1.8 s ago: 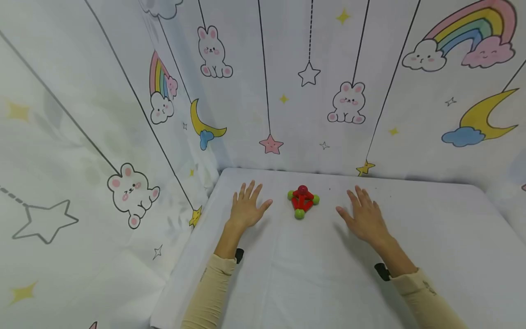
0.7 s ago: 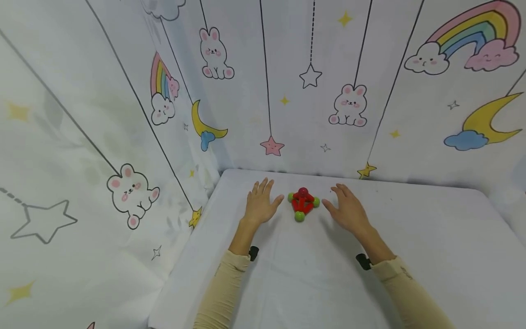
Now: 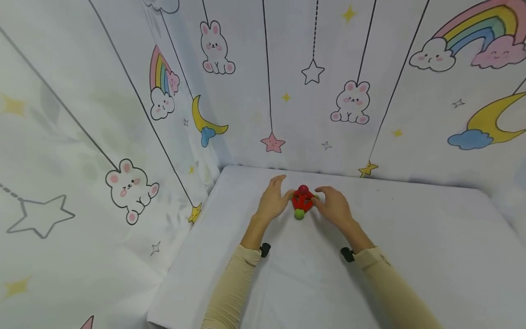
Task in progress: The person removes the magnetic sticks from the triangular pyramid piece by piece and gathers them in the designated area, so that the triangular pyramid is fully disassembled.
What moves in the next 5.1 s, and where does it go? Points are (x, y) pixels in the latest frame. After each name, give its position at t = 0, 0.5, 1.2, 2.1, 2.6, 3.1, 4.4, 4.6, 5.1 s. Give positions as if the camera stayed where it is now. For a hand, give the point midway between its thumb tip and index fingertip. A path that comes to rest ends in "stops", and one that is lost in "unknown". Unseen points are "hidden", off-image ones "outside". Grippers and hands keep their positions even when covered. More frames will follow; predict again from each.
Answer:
red magnetic ball: (303, 189) (303, 189) (302, 188) (297, 188) (287, 187) (281, 188) (278, 198) stops
red magnetic stick: (301, 201) hidden hidden hidden (291, 200) (289, 200) (288, 206) stops
left hand: (291, 183) (306, 184) (308, 186) (302, 185) (291, 186) (286, 186) (280, 195) stops
right hand: (317, 196) (312, 194) (309, 192) (319, 191) (323, 195) (331, 199) (342, 211) (342, 211) (341, 203)

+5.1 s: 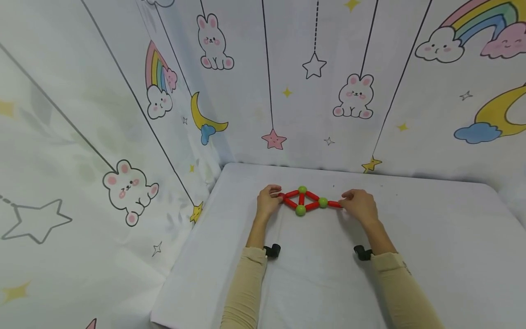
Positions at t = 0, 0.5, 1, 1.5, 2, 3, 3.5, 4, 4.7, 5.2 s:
red and green magnetic pyramid structure: (310, 201) (308, 201) (307, 204) (319, 202) (320, 202) (321, 203) stops
right hand: (344, 200) (319, 193) (298, 198) (292, 201) (292, 201) (291, 200) (292, 202) stops

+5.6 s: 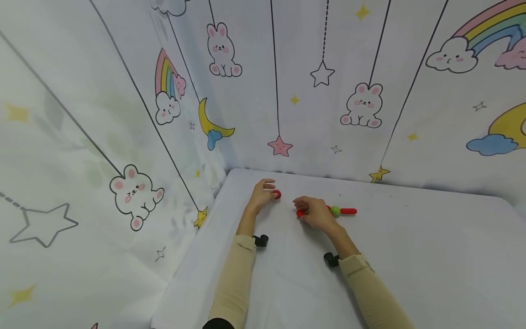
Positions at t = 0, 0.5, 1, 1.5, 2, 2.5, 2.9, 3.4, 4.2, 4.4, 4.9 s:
red and green magnetic pyramid structure: (331, 210) (332, 211) (332, 211) (324, 214) (324, 214) (324, 214) (320, 215) stops
left hand: (277, 188) (273, 183) (275, 182) (276, 182) (269, 177) (275, 181) (289, 190) (302, 203) (303, 211) stops
right hand: (298, 211) (299, 211) (300, 209) (304, 206) (308, 208) (318, 213) (317, 217) stops

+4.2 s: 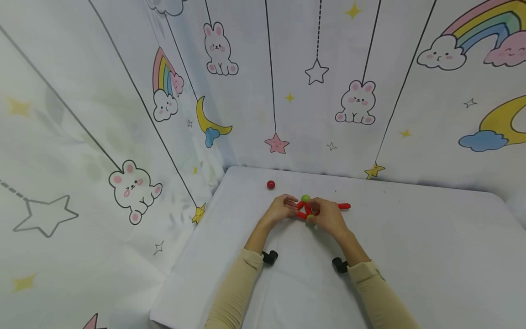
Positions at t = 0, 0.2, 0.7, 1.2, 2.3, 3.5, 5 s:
red magnetic stick: (302, 216) (301, 216) (301, 216) (301, 216) (282, 202) (257, 193) (254, 194)
left hand: (299, 207) (300, 210) (298, 209) (298, 207) (279, 193) (254, 186) (257, 183)
right hand: (309, 212) (310, 212) (310, 213) (309, 214) (311, 215) (311, 215) (314, 202)

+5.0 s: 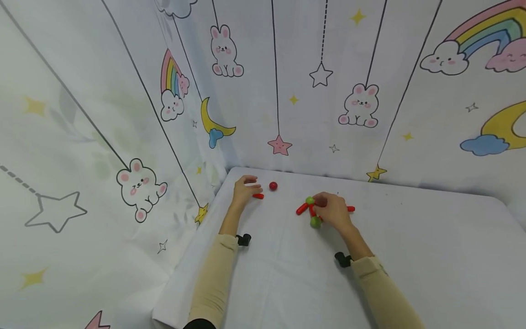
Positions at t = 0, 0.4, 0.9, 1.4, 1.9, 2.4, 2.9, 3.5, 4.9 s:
red and green magnetic pyramid structure: (316, 212) (317, 212) (318, 214) (316, 217) (316, 216) (319, 218) (321, 222) stops
red magnetic stick: (302, 208) (302, 208) (304, 209) (304, 210) (303, 207) (304, 205) (301, 206) (287, 199) (254, 202)
left hand: (260, 184) (278, 189) (294, 193) (302, 205) (301, 204) (300, 200) (296, 200) (282, 194) (248, 195)

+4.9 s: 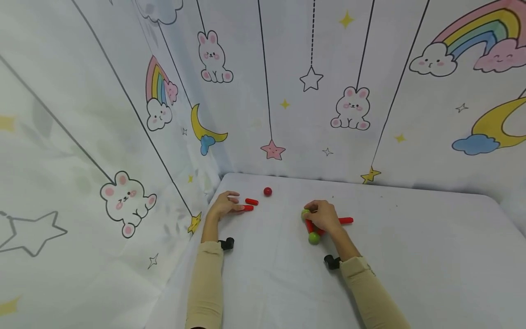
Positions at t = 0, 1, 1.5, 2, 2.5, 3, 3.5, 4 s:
left hand: (242, 201) (245, 199) (244, 198) (251, 194) (278, 200) (295, 209) (304, 212) (300, 209)

